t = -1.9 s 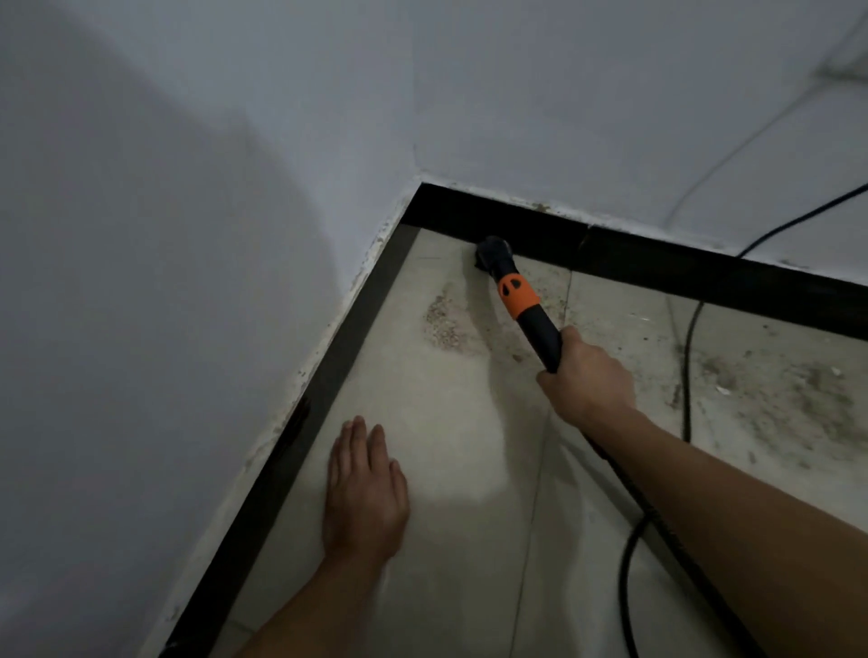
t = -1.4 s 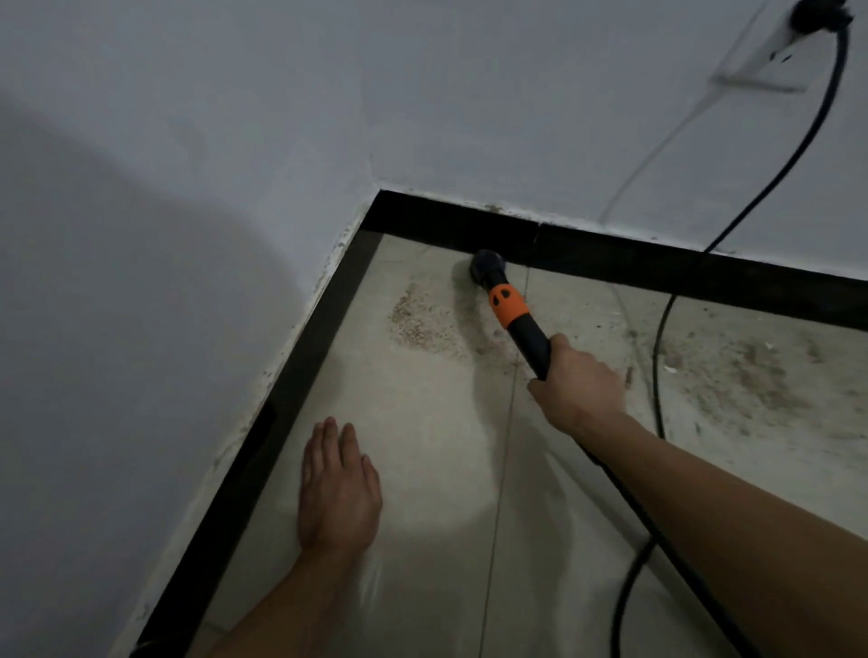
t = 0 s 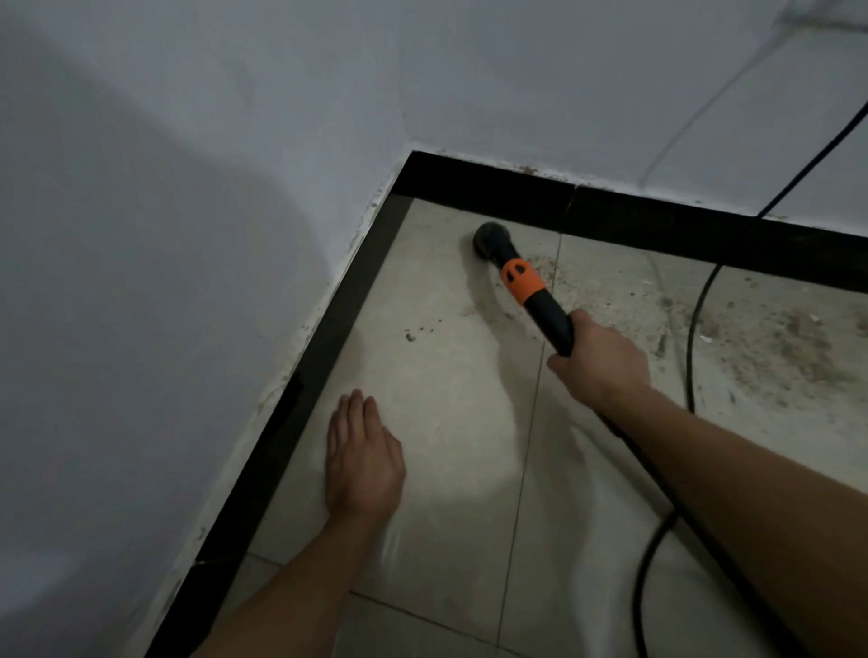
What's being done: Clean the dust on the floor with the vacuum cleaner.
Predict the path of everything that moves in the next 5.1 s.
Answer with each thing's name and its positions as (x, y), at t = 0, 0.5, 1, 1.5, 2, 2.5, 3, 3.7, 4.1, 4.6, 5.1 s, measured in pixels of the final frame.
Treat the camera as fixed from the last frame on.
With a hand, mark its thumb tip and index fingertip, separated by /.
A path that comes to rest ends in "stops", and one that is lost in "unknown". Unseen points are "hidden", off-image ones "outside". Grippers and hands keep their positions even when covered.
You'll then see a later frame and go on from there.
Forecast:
black and orange vacuum hose wand: (544, 309) (605, 331) (627, 346) (699, 390) (682, 399) (600, 347) (552, 384) (726, 493) (654, 402) (620, 421) (866, 582)
left hand: (379, 434)/(365, 410) (380, 432)/(363, 410) (380, 442)/(363, 415) (381, 442)/(363, 415) (380, 445)/(362, 420) (383, 440)/(366, 416) (383, 442)/(366, 417) (461, 421)/(427, 379) (461, 419)/(428, 377) (459, 420)/(425, 380) (452, 422)/(427, 387)
right hand: (555, 353)/(568, 331) (591, 381)/(609, 367) (611, 393)/(617, 389) (686, 444)/(690, 436) (668, 455)/(671, 447) (596, 397)/(601, 388) (563, 437)/(565, 420) (726, 553)/(748, 539) (650, 448)/(664, 433) (617, 470)/(633, 455) outside

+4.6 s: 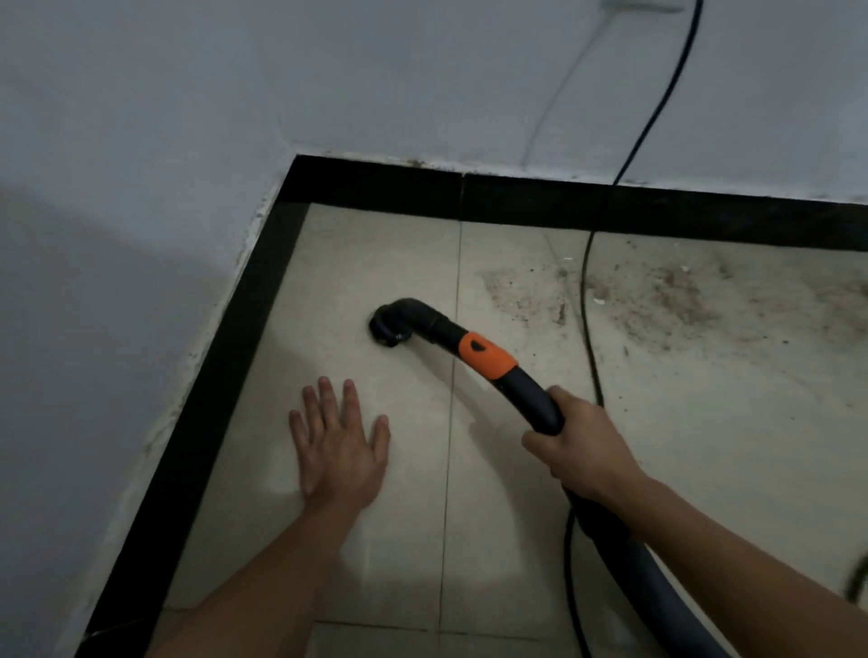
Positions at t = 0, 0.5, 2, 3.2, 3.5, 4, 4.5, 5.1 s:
black and orange vacuum hose wand: (523, 391) (728, 490) (642, 296) (652, 337) (599, 330) (712, 369) (617, 363) (670, 401)
left hand: (380, 419)/(343, 386) (375, 423)/(345, 393) (413, 415)/(389, 393) stops
right hand: (526, 437)/(538, 420) (737, 548)/(754, 539) (618, 330)/(632, 331) (640, 378)/(652, 372) (588, 370)/(601, 359) (695, 414)/(710, 405) (605, 406)/(618, 393) (656, 449)/(670, 441)

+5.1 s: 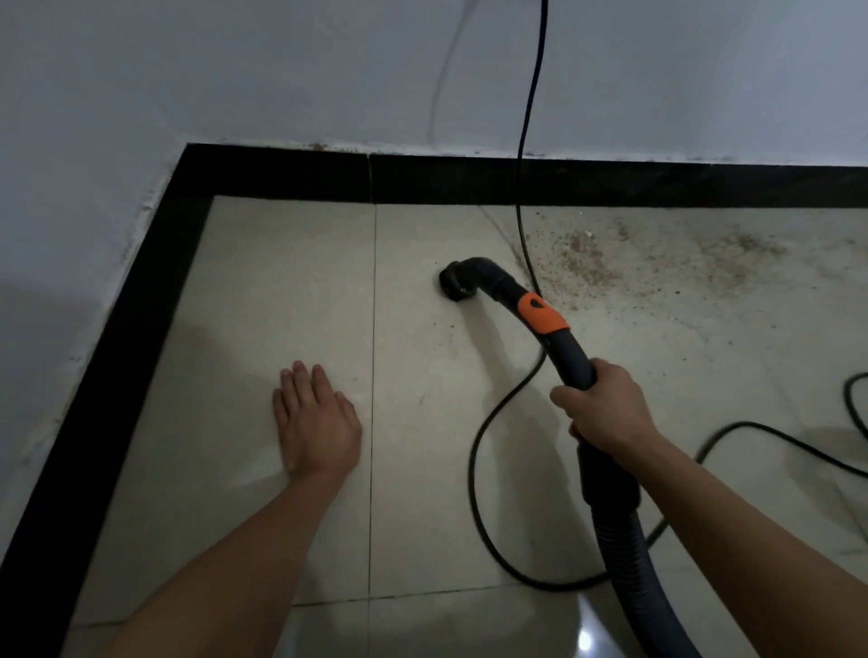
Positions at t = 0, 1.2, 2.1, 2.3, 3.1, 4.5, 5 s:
black and orange vacuum hose wand: (564, 351) (608, 425) (521, 388) (575, 407) (693, 465) (612, 265) (647, 275)
black power cord: (509, 397) (509, 397) (509, 397) (509, 397) (490, 447) (398, 372) (398, 372)
left hand: (335, 399)/(311, 377) (337, 401)/(310, 378) (321, 411)/(310, 376) (338, 398)/(328, 373) (497, 376)/(495, 359) (479, 363)/(461, 339) (479, 362)/(460, 340)
right hand: (555, 397)/(567, 388) (606, 478)/(615, 464) (525, 433)/(535, 416) (564, 445)/(577, 442) (673, 506)/(682, 505) (590, 292)/(598, 295) (623, 306)/(630, 307)

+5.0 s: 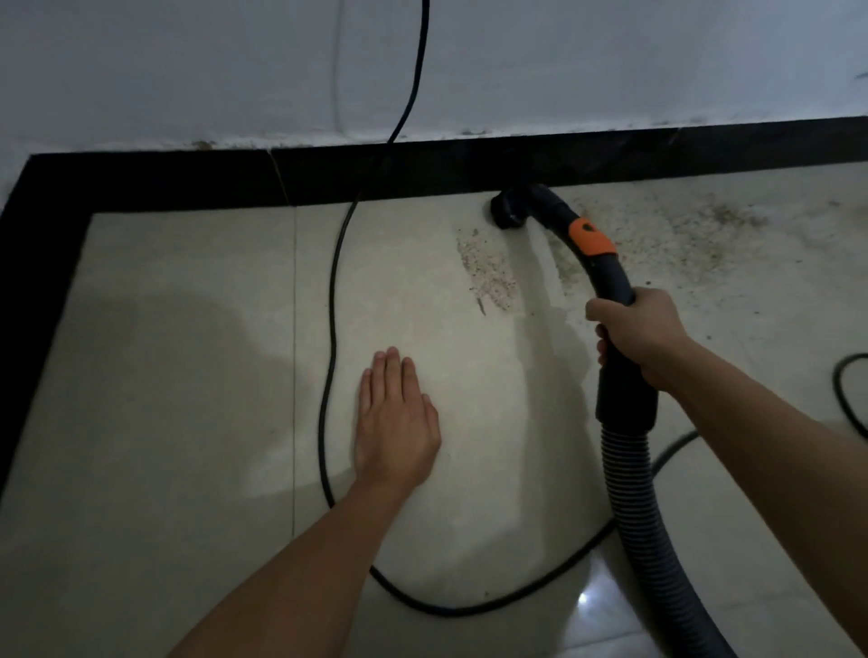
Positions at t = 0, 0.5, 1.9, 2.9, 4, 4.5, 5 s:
black and orange vacuum hose wand: (609, 275) (599, 287) (614, 340) (603, 269) (781, 398) (694, 247) (664, 253)
left hand: (419, 395)/(400, 366) (419, 396)/(401, 365) (420, 398)/(400, 367) (420, 399)/(402, 366) (489, 346)/(466, 330) (487, 349)/(460, 320) (488, 347)/(459, 322)
right hand: (584, 315)/(593, 314) (580, 325)/(591, 322) (595, 384)/(608, 378) (579, 302)/(597, 301) (746, 433)/(757, 435) (662, 280)/(672, 281) (645, 284)/(654, 285)

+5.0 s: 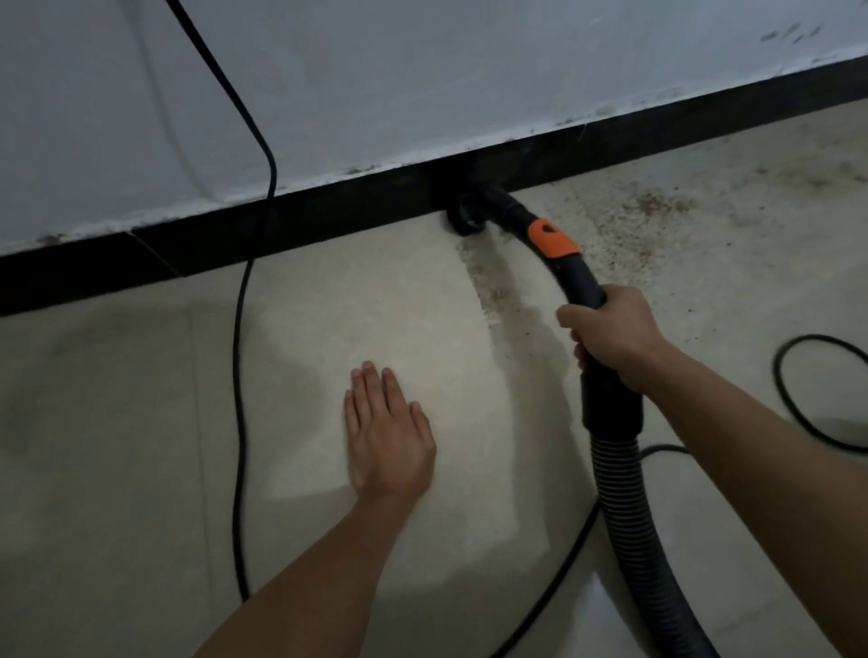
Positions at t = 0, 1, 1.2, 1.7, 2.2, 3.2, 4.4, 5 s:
black and orange vacuum hose wand: (576, 278) (581, 303) (675, 297) (612, 318) (640, 329) (669, 441) outside (798, 643)
left hand: (410, 406)/(380, 378) (410, 406)/(380, 377) (410, 405)/(380, 377) (410, 409)/(381, 377) (409, 410)/(380, 379) (416, 450)/(385, 408) (415, 453)/(384, 410) (393, 496)/(378, 451)
right hand: (561, 315)/(573, 313) (572, 344)/(584, 337) (651, 339)/(662, 339) (598, 363)/(613, 357) (618, 376)/(634, 368) (651, 490)/(663, 485) outside outside

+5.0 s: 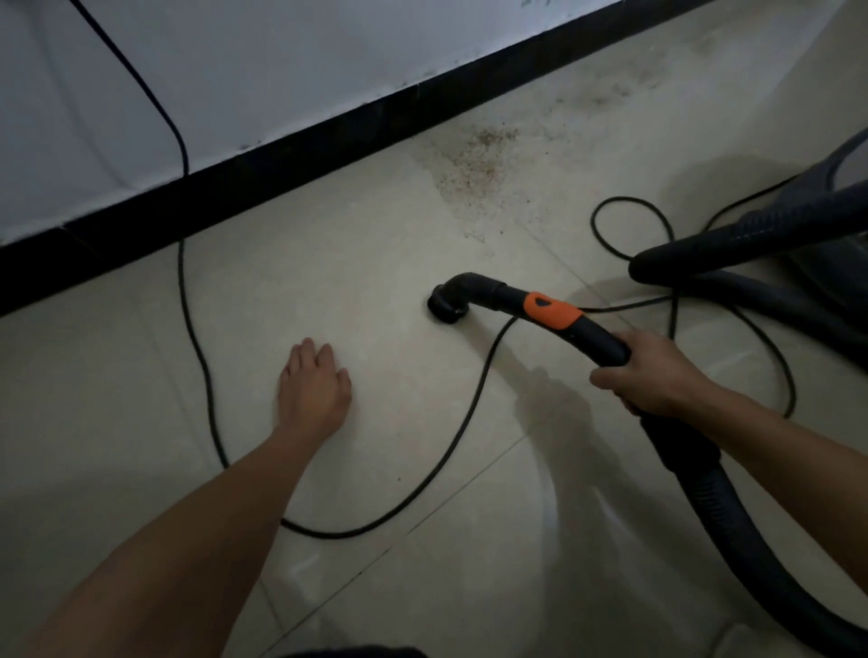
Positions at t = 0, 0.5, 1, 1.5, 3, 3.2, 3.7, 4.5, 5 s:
black and orange vacuum hose wand: (593, 339) (580, 434) (551, 274) (616, 319) (477, 158) (489, 148) (537, 150) (564, 144) (533, 179)
left hand: (339, 371)/(321, 347) (317, 393)/(302, 367) (352, 354)/(339, 340) (411, 291)/(392, 280) (399, 254)/(380, 238) (399, 259)/(380, 238) stops
right hand: (597, 379)/(599, 366) (606, 471)/(601, 455) (552, 309)/(561, 300) (608, 355)/(616, 349) (471, 186)/(480, 183) (485, 175)/(495, 172) (527, 180)/(537, 178) (556, 178)/(567, 173) (529, 210)/(536, 201)

